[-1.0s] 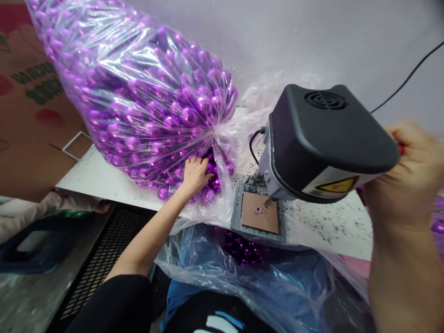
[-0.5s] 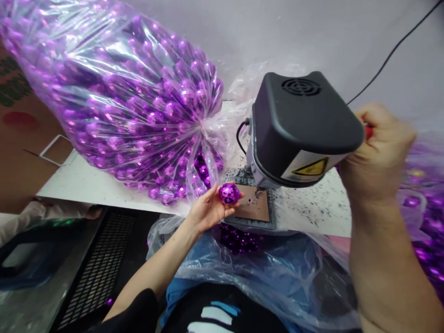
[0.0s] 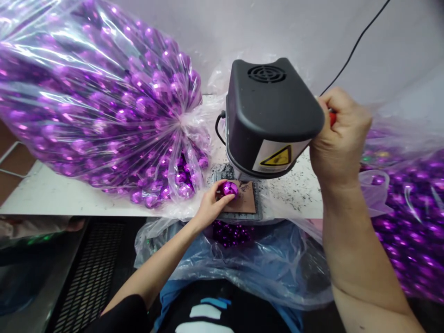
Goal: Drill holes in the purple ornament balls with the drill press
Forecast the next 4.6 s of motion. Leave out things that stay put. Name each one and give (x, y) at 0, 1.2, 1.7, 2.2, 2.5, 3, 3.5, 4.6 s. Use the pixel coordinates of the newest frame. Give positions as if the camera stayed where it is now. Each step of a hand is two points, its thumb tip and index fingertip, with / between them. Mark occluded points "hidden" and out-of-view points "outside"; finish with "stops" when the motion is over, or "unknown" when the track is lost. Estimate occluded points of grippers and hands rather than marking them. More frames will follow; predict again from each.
shiny purple ornament ball: (230, 191) (239, 192) (239, 191) (239, 192) (240, 192) (239, 192) (240, 192) hidden
red drill press feed handle: (332, 118) (334, 121) (319, 168) (308, 204) (294, 198) (292, 200) hidden hidden
left hand: (232, 194)/(228, 181) (245, 196)/(242, 190) (247, 199)/(241, 185) (247, 198)/(241, 184) (247, 199)/(241, 185) (248, 199)/(240, 185) (246, 197)/(242, 185) (192, 192)/(185, 178)
right hand: (309, 97)/(311, 123) (313, 106)/(310, 126) unknown

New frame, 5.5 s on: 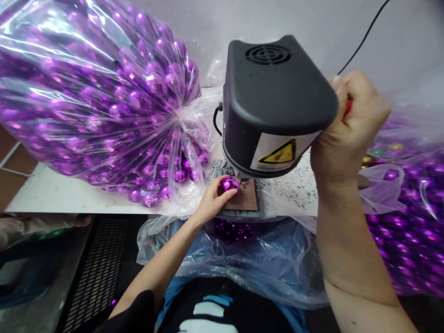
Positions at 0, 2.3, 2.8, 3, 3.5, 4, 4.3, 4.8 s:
shiny purple ornament ball: (230, 186) (240, 192) (239, 191) (240, 190) (236, 194) hidden hidden hidden
red drill press feed handle: (348, 106) (310, 206) (303, 203) (289, 200) hidden hidden hidden hidden
left hand: (236, 188)/(232, 178) (248, 196)/(245, 187) (248, 194)/(244, 185) (248, 194)/(244, 185) (245, 200)/(237, 186) (199, 194)/(203, 188) (202, 177)/(199, 166) (182, 175)/(176, 164)
right hand: (344, 71)/(334, 114) (292, 197)/(290, 196) (290, 200)/(290, 190) (276, 195)/(273, 193) (337, 74)/(338, 115) (332, 79)/(333, 117) (324, 84)/(331, 116) (330, 76)/(337, 120)

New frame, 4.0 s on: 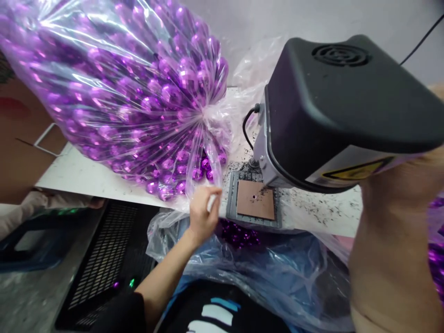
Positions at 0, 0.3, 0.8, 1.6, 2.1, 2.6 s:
shiny purple ornament ball: hidden hidden (197, 172) (248, 195) (258, 195) (258, 196)
left hand: (219, 195)/(223, 189) (219, 178)/(217, 165) (204, 174)/(198, 161) (255, 202)/(251, 186) (263, 200)/(260, 187) (264, 201)/(262, 192)
right hand: (414, 87)/(402, 131) (401, 93)/(401, 130) (421, 84)/(411, 135) outside/(394, 128) outside/(394, 128) (413, 152)/(385, 164)

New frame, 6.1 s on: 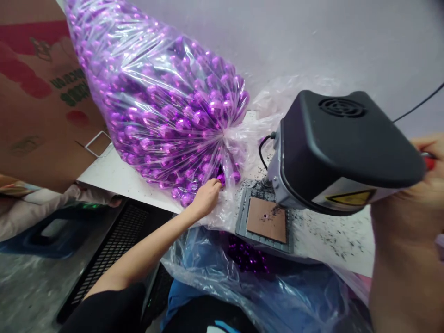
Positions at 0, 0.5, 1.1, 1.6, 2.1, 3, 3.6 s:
shiny purple ornament ball: hidden hidden (217, 187) (240, 214) (249, 211) (268, 210) (270, 212)
left hand: (219, 188)/(224, 187) (226, 180)/(235, 171) (222, 189)/(225, 179) (246, 214)/(245, 207) (256, 216)/(253, 202) (274, 220)/(271, 201) (277, 218)/(272, 204)

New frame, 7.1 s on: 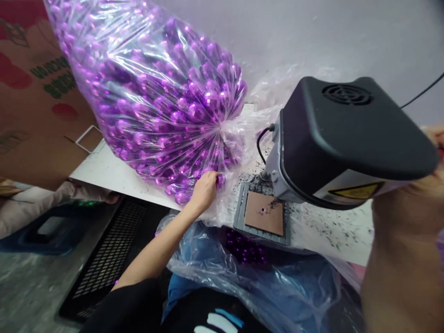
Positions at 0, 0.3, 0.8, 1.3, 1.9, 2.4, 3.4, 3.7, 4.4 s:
shiny purple ornament ball: hidden hidden (221, 176) (218, 189) (248, 209) (218, 203) (264, 205) (265, 204) (268, 207)
left hand: (214, 180)/(221, 176) (217, 183)/(221, 167) (226, 182)/(224, 168) (210, 178)/(225, 179) (251, 207)/(252, 200) (217, 201)/(226, 192) (273, 215)/(266, 196) (272, 211)/(268, 197) (274, 212)/(269, 203)
right hand: (407, 128)/(389, 149) (409, 130)/(396, 151) (399, 134)/(389, 150) (398, 135)/(387, 149) (406, 129)/(394, 154) (405, 129)/(393, 150) (429, 123)/(395, 151) (433, 121)/(394, 150) (425, 126)/(391, 151)

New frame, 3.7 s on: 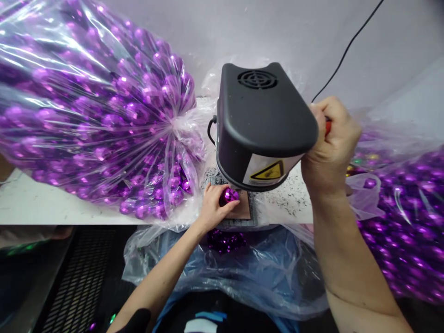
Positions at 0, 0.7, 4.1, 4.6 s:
left hand: (237, 200)/(232, 188) (240, 201)/(235, 193) (186, 183)/(188, 184) (189, 189)/(185, 175)
right hand: (316, 102)/(304, 129) (313, 106)/(302, 130) (302, 110)/(300, 128) (299, 111)/(302, 131)

